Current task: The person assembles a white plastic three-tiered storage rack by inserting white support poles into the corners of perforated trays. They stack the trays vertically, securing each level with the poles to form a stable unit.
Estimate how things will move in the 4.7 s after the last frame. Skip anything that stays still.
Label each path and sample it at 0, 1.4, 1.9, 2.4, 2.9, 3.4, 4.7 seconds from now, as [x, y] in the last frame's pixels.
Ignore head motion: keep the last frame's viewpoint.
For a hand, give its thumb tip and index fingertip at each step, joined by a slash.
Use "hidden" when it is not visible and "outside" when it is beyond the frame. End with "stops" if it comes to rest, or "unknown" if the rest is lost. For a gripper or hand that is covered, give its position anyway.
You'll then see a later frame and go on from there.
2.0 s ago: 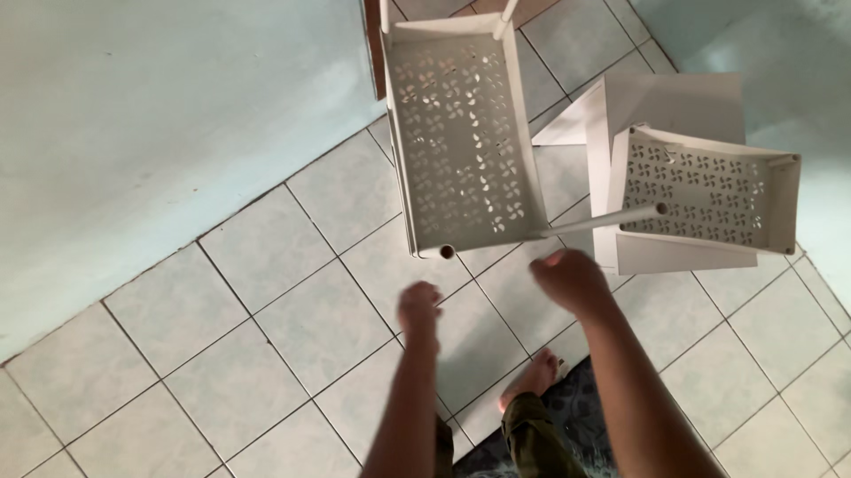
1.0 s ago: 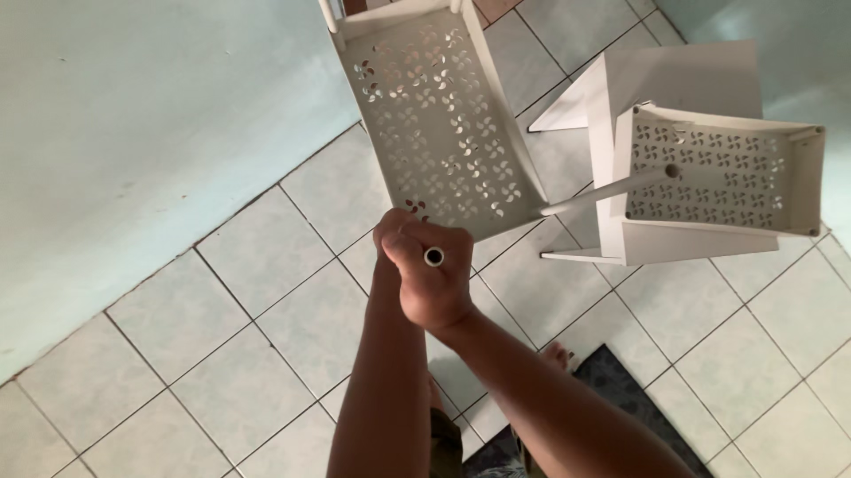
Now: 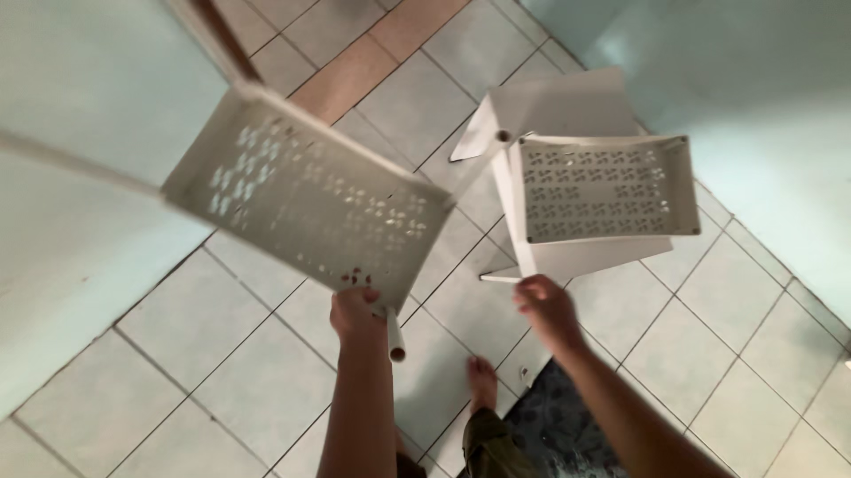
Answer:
white tiered rack with poles: [312, 202] [350, 237] [329, 394] stops
white perforated tray: [605, 189] [645, 191] outside [713, 214] [322, 252] [304, 201] [342, 192]
left hand: [370, 296]/[358, 279] [454, 251]/[457, 253] [673, 301]/[592, 264] [355, 318]/[380, 314] [90, 368]/[160, 337] [29, 342]/[121, 338] [143, 322]/[184, 320]
right hand: [516, 287]/[515, 288] [614, 250]/[605, 251] [750, 279]/[722, 275] outside [663, 231]/[638, 223] [702, 155]/[636, 176] [645, 145]/[623, 148]

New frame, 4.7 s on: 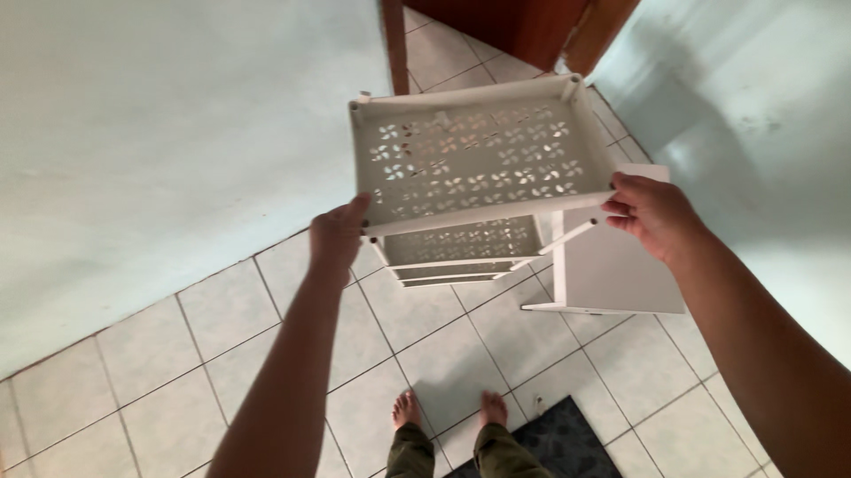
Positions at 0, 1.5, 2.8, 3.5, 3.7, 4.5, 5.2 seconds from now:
white tiered rack with poles: [459, 250] [464, 248] [414, 250] [408, 230] [407, 228] [431, 254] [433, 254]
white perforated tray: [479, 155] [465, 162] [479, 156] [507, 166] [509, 164] [499, 165] [447, 139]
left hand: [366, 197]/[366, 212] [376, 214]/[380, 222] [460, 269]/[451, 276] [446, 256]/[438, 272] [449, 254]/[442, 273] [402, 200]/[401, 181] [411, 252]/[407, 236]
right hand: [623, 179]/[614, 182] [388, 253]/[384, 250] [493, 260]/[473, 262] [468, 263]/[452, 258] [468, 259]/[447, 260] [494, 263]/[472, 281] [542, 198]/[515, 218]

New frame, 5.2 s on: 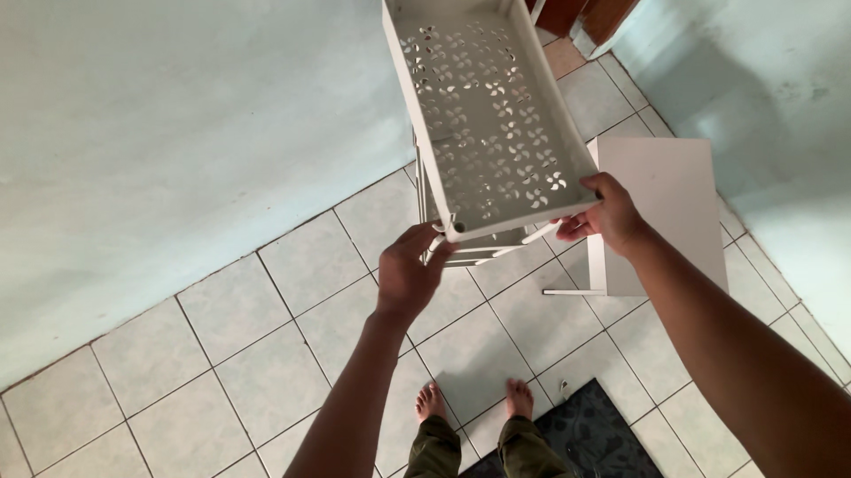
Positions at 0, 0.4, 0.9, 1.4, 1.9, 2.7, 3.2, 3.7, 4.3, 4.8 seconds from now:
white tiered rack with poles: [472, 246] [469, 242] [426, 202] [416, 201] [411, 194] [414, 198] [415, 190] [418, 178] [470, 210] [483, 208]
white perforated tray: [485, 117] [490, 119] [480, 115] [476, 116] [477, 114] [477, 114] [488, 117] [490, 108] [524, 123] [534, 104]
left hand: [452, 245]/[447, 228] [475, 246]/[459, 231] [458, 240]/[450, 236] [447, 243]/[446, 231] [440, 244]/[437, 226] [440, 223]/[440, 234] [436, 224]/[422, 228] [456, 229]/[437, 231] [398, 197]/[356, 153] [422, 181]/[397, 150]
right hand: [589, 179]/[556, 201] [632, 191]/[617, 214] [493, 207]/[468, 226] [486, 205]/[467, 223] [490, 207]/[467, 227] [478, 214]/[438, 229] [470, 216]/[450, 233] [489, 221]/[469, 232] [638, 189]/[605, 199] [670, 136]/[642, 148]

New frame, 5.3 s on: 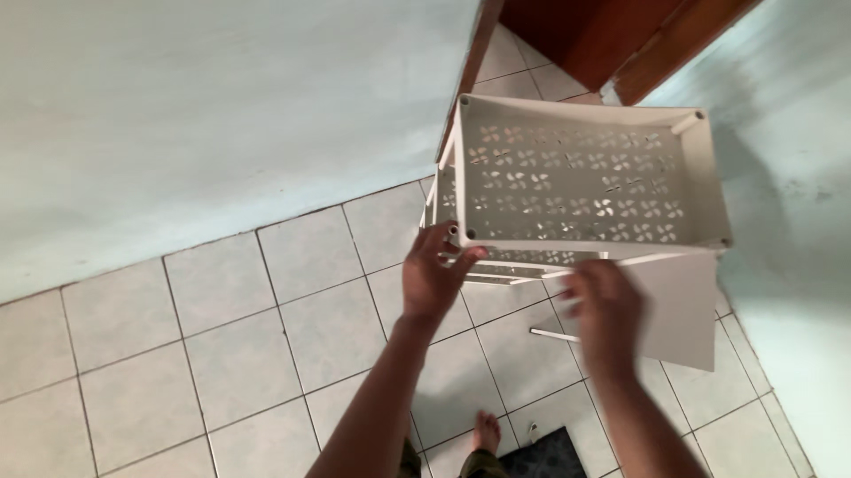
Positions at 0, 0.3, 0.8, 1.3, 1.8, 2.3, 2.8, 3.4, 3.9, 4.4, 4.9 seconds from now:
white tiered rack with poles: [505, 262] [446, 218] [440, 225] [436, 224] [437, 220] [437, 219] [435, 231] [486, 258] [455, 188] [450, 189] [448, 181]
white perforated tray: [585, 177] [590, 185] [581, 183] [577, 181] [575, 178] [576, 180] [559, 162] [559, 146] [553, 148] stops
left hand: [485, 250]/[456, 223] [476, 276]/[460, 241] [461, 263]/[463, 252] [459, 263]/[461, 251] [462, 239]/[467, 253] [460, 242]/[463, 256] [477, 267]/[473, 268] [462, 236]/[440, 199] [459, 235]/[448, 206] [445, 236]/[453, 214] [450, 225]/[456, 224]
right hand: [584, 267]/[576, 268] [535, 244]/[497, 259] [530, 235]/[491, 250] [529, 233]/[488, 248] [501, 241]/[457, 244] [491, 245]/[456, 257] [509, 258]/[485, 256] [609, 239]/[575, 238] [518, 237]/[480, 248] [518, 220]/[475, 226] [514, 225]/[461, 226]

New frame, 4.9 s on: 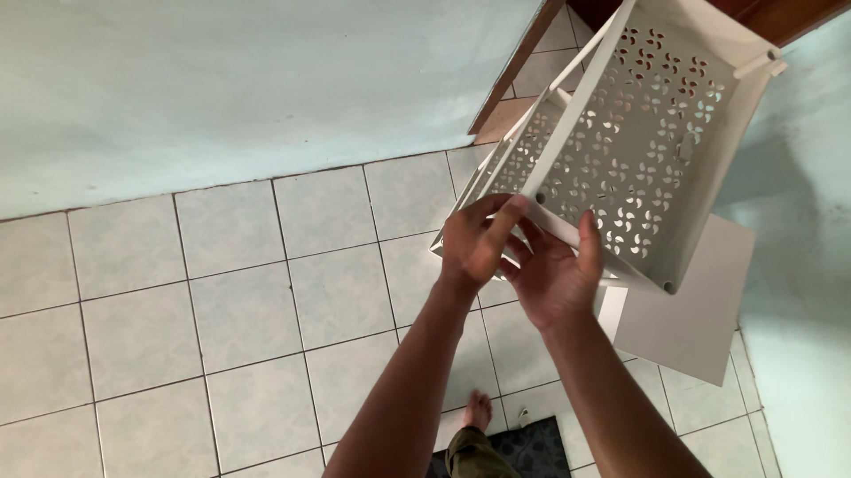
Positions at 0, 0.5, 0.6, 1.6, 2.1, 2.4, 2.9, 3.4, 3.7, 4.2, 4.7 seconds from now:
white tiered rack with poles: [521, 157] [523, 159] [524, 159] [492, 192] [516, 232] [526, 231] [514, 234] [526, 243] [525, 239] [513, 249] [522, 242]
white perforated tray: [649, 143] [646, 148] [648, 146] [591, 157] [595, 153] [597, 138] [570, 141] [573, 151] [546, 161] [519, 180] [526, 182]
left hand: [518, 204]/[516, 205] [527, 201]/[491, 210] [525, 201]/[491, 213] [543, 270]/[521, 274] [443, 117]/[439, 118] [463, 161]/[460, 184] [440, 138]/[436, 172] [450, 132]/[439, 157] [423, 154]/[418, 204] [377, 58]/[373, 135] [381, 77]/[383, 134]
right hand: [587, 216]/[522, 208] [550, 208]/[513, 200] [546, 209]/[513, 200] [565, 281]/[534, 283] [674, 266]/[641, 270] [712, 214]/[688, 224] [736, 157]/[703, 185] [728, 161]/[691, 199] [712, 170]/[684, 205] [677, 129]/[650, 174] [677, 118]/[653, 161]

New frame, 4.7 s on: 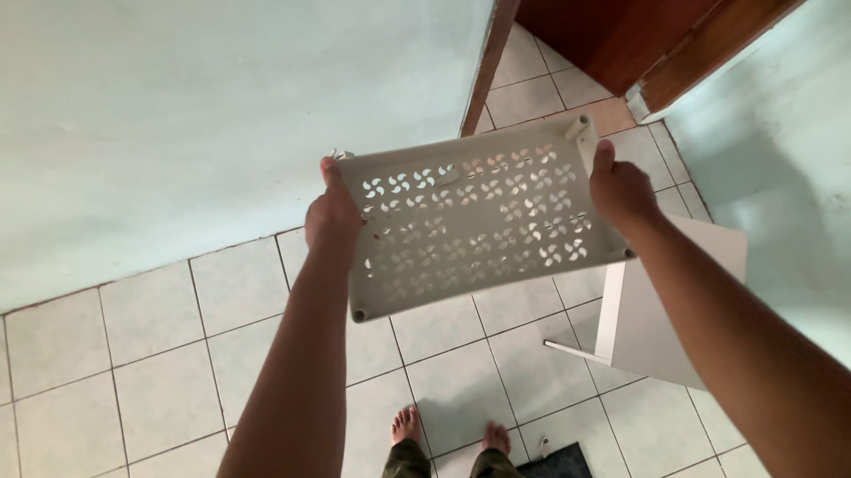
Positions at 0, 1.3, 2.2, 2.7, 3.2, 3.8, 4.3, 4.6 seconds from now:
white tiered rack with poles: [481, 272] [431, 235] [442, 228] [421, 287] [406, 279] [413, 286] [421, 251] [422, 257]
white perforated tray: [476, 218] [428, 198] [433, 188] [409, 208] [409, 191] [417, 205] [420, 221] [421, 232]
left hand: [327, 156]/[347, 195] [361, 227]/[365, 238] [375, 200]/[393, 226] [348, 245]/[311, 267] [265, 192]/[280, 228] [271, 215]/[303, 250] [256, 159]/[288, 174] [255, 170]/[298, 186]
right hand: [605, 141]/[601, 179] [517, 241]/[511, 230] [534, 217]/[557, 208] [532, 227]/[527, 225] [531, 154]/[525, 176] [539, 149]/[539, 174] [526, 100]/[495, 130] [536, 109]/[503, 129]

